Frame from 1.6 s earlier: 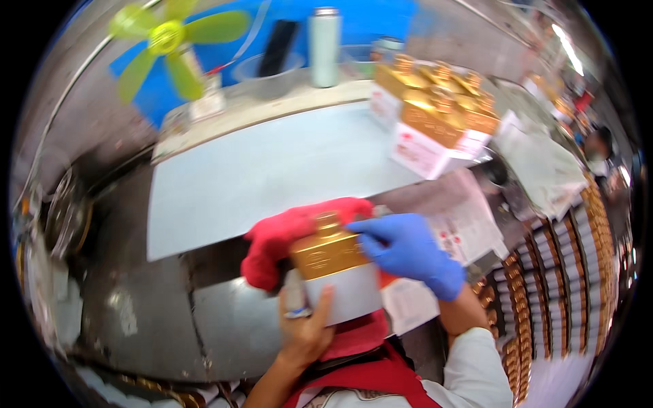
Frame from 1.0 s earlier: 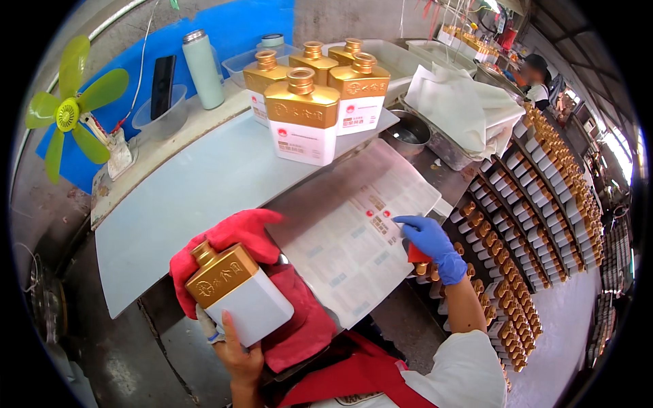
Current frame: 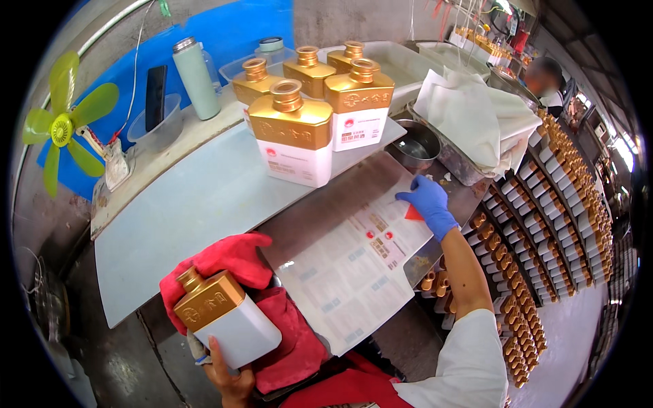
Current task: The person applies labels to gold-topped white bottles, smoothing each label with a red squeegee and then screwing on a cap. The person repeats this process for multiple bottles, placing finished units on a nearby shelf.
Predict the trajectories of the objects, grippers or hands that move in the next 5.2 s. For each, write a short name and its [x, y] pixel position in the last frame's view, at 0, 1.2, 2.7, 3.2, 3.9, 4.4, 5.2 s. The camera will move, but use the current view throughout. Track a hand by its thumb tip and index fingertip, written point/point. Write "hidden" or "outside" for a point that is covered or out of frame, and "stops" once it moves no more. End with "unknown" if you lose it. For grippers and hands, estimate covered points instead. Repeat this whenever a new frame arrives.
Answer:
red squeegee: [413, 213] [427, 205] [427, 204] [430, 199] [438, 199] [431, 211] [433, 208]
right hand: [397, 198]/[414, 191] [414, 185]/[422, 184] [412, 187]/[420, 182] [412, 184]/[420, 181] [423, 178]/[427, 176] [420, 190]/[422, 188] [420, 186]/[427, 185]

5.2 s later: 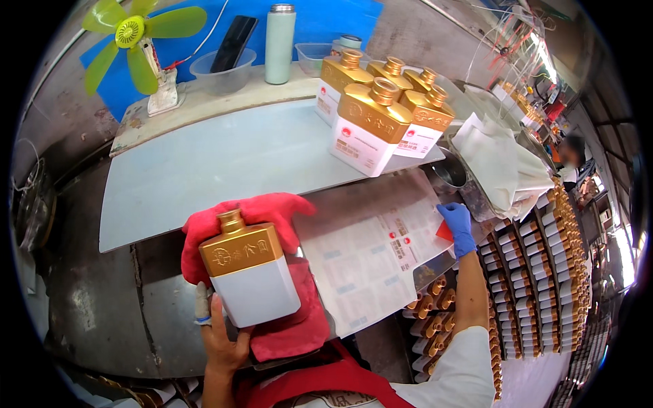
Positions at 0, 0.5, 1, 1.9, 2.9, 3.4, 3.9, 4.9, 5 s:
red squeegee: [444, 233] [441, 230] [418, 269] [325, 372] [320, 361] [321, 359] [323, 355] [312, 345] [313, 341]
small thin label strip: hidden hidden hidden hidden [276, 326] [269, 327] [263, 334] [257, 303] [257, 300]
left hand: [249, 324]/[219, 297] [246, 324]/[215, 297] [266, 337]/[246, 317] [262, 346]/[260, 341] [274, 342]/[269, 323] [255, 340]/[253, 328] [251, 334]/[251, 324] [242, 309]/[243, 296] [244, 308]/[242, 297]
right hand: [439, 210]/[444, 212] [437, 209]/[442, 209] [399, 239]/[398, 239] [289, 338]/[279, 326] [281, 323]/[282, 318] [281, 322]/[280, 316] [285, 332]/[273, 306] [268, 302]/[270, 298] [268, 299]/[271, 295]

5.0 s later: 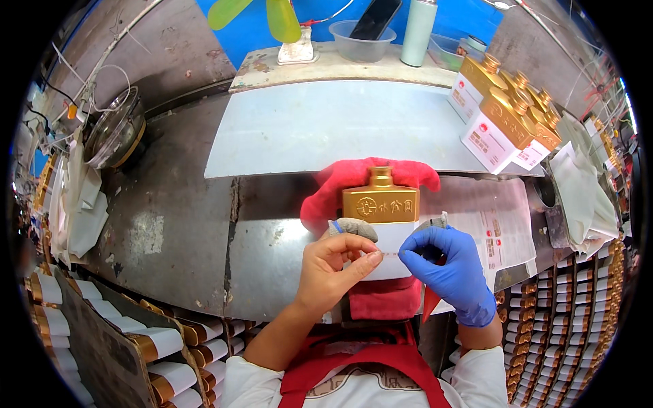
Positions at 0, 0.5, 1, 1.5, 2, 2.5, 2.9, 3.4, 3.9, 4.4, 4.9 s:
red squeegee: [431, 302] [422, 250] [417, 229] [418, 229] [418, 226] [417, 226] [417, 227] [419, 225] hidden hidden hidden
small thin label strip: [391, 254] [384, 201] [380, 188] [381, 185] [381, 185] [379, 185] [382, 185] [383, 185] hidden hidden hidden
left hand: [377, 259]/[377, 248] [370, 202]/[367, 198] [367, 190]/[364, 189] [368, 187]/[364, 187] [366, 185]/[364, 186] [361, 183]/[358, 180] [373, 190]/[378, 169] [371, 189]/[375, 174] [371, 188]/[375, 173] [371, 190]/[378, 176] [365, 230]/[344, 167]
right hand: [403, 254]/[404, 252] [401, 201]/[402, 198] [397, 185]/[400, 187] [397, 186]/[399, 187] [397, 187]/[399, 186] [397, 186]/[399, 187] [394, 187]/[397, 187] [404, 181]/[405, 177] [395, 215]/[384, 171] [403, 207]/[396, 165] [395, 222]/[356, 195]

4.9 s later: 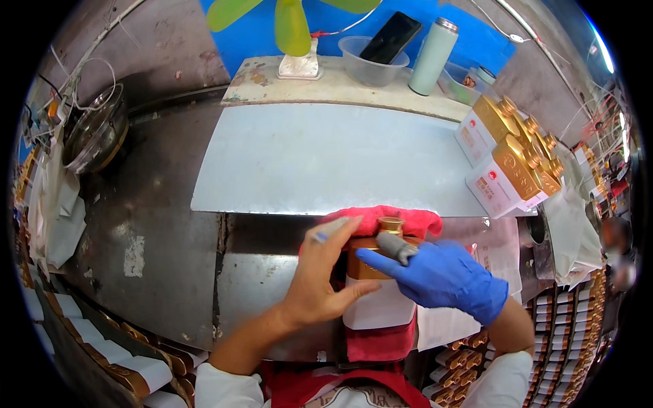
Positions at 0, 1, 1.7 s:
gold-topped white bottle: [379, 283] [394, 276] [390, 279]
left hand: [370, 283]/[356, 219] [406, 268]/[376, 235] [380, 303]/[379, 263]
right hand: [401, 273]/[364, 246] [429, 272]/[428, 240] [391, 224]/[381, 220]

